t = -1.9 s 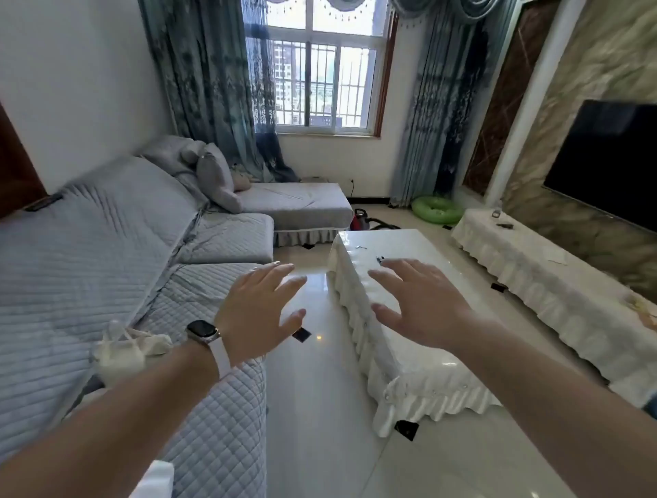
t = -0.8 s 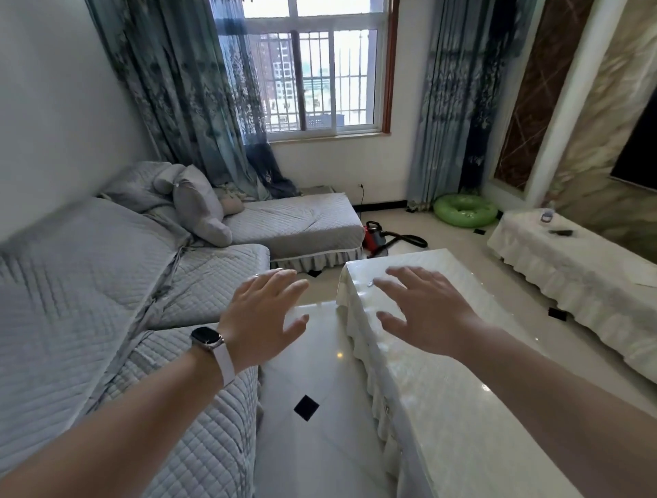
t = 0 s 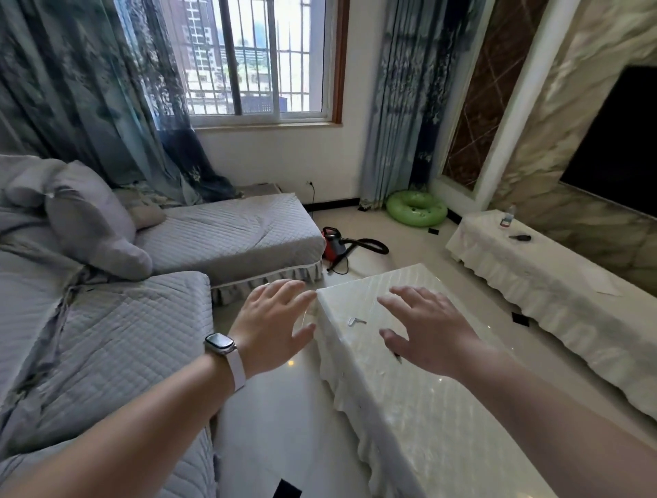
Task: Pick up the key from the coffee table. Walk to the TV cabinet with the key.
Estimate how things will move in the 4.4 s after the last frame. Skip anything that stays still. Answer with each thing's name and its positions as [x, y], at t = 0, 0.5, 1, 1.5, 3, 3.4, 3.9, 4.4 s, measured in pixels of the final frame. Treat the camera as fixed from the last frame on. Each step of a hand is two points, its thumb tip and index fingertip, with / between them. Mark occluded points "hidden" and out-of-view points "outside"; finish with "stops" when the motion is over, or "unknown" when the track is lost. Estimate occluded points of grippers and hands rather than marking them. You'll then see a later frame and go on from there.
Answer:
silver key with white tag: [355, 321] [355, 321] [355, 321] [355, 321] [361, 321] [361, 316] [381, 287] [401, 240]
bunch of keys with black heads: [397, 356] [397, 356] [397, 356] [397, 356] [391, 350] [395, 343] [407, 312] [425, 275]
left hand: [314, 325]/[311, 295] [320, 257]/[318, 242] [357, 230]/[359, 222] [363, 239]/[369, 233] [357, 320]/[355, 319] [357, 313]/[356, 313] [378, 283]/[381, 284] [400, 236]/[403, 237]
right hand: [383, 331]/[382, 296] [370, 267]/[370, 249] [390, 240]/[392, 228] [393, 249]/[400, 247] [391, 345]/[396, 346] [392, 337]/[394, 340] [404, 305]/[404, 307] [421, 266]/[419, 267]

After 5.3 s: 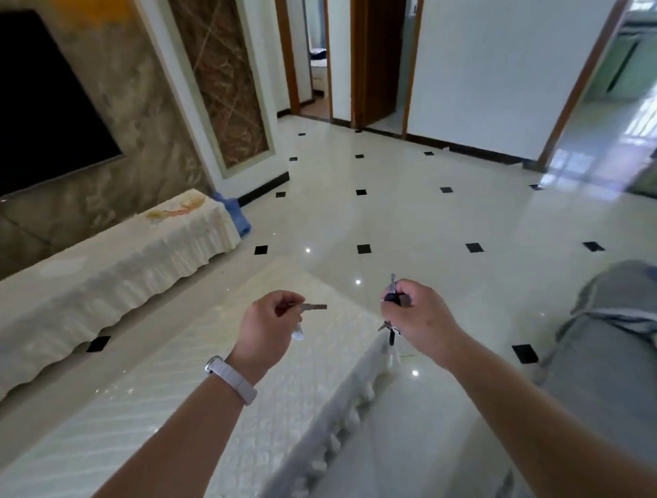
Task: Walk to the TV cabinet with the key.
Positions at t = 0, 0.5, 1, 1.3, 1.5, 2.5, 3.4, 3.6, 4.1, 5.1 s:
silver key with white tag: [308, 310] [436, 262] [435, 219] [417, 189] [412, 180] [413, 147] [319, 139] [306, 137] [282, 123] [217, 127]
bunch of keys with black heads: [392, 308] [510, 272] [486, 223] [463, 188] [454, 178] [433, 142] [335, 133] [322, 132] [295, 119] [229, 116]
left hand: [299, 305]/[304, 302] [431, 254]/[440, 251] [431, 210]/[438, 207] [413, 181]/[418, 179] [409, 173]/[413, 170] [409, 144]/[412, 142] [315, 139]/[316, 135] [302, 138]/[304, 133] [278, 126]/[280, 122] [214, 130]/[215, 126]
right hand: [388, 306]/[382, 305] [513, 267]/[507, 266] [486, 216]/[481, 213] [461, 181]/[457, 180] [453, 170]/[449, 169] [433, 139]/[430, 139] [334, 131]/[332, 131] [320, 131]/[318, 130] [292, 121]/[291, 120] [226, 117]/[225, 119]

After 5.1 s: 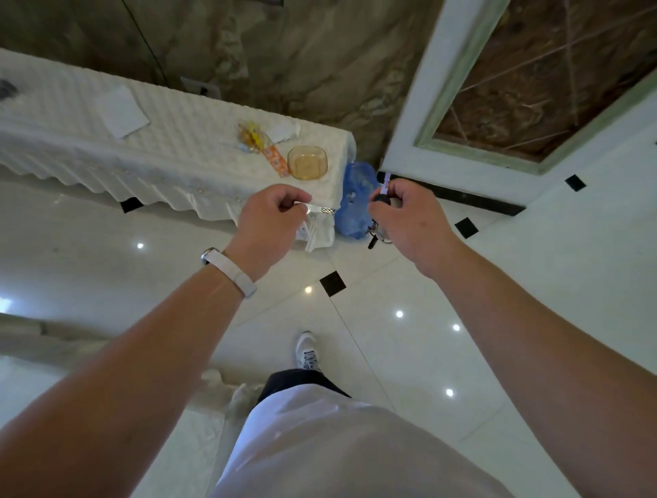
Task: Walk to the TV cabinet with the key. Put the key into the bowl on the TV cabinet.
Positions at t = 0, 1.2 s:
silver key with white tag: [313, 211] [311, 81]
bunch of keys with black heads: [380, 212] [349, 69]
left hand: [304, 206]/[313, 200] [300, 79]/[306, 76]
right hand: [371, 205]/[369, 204] [343, 65]/[341, 64]

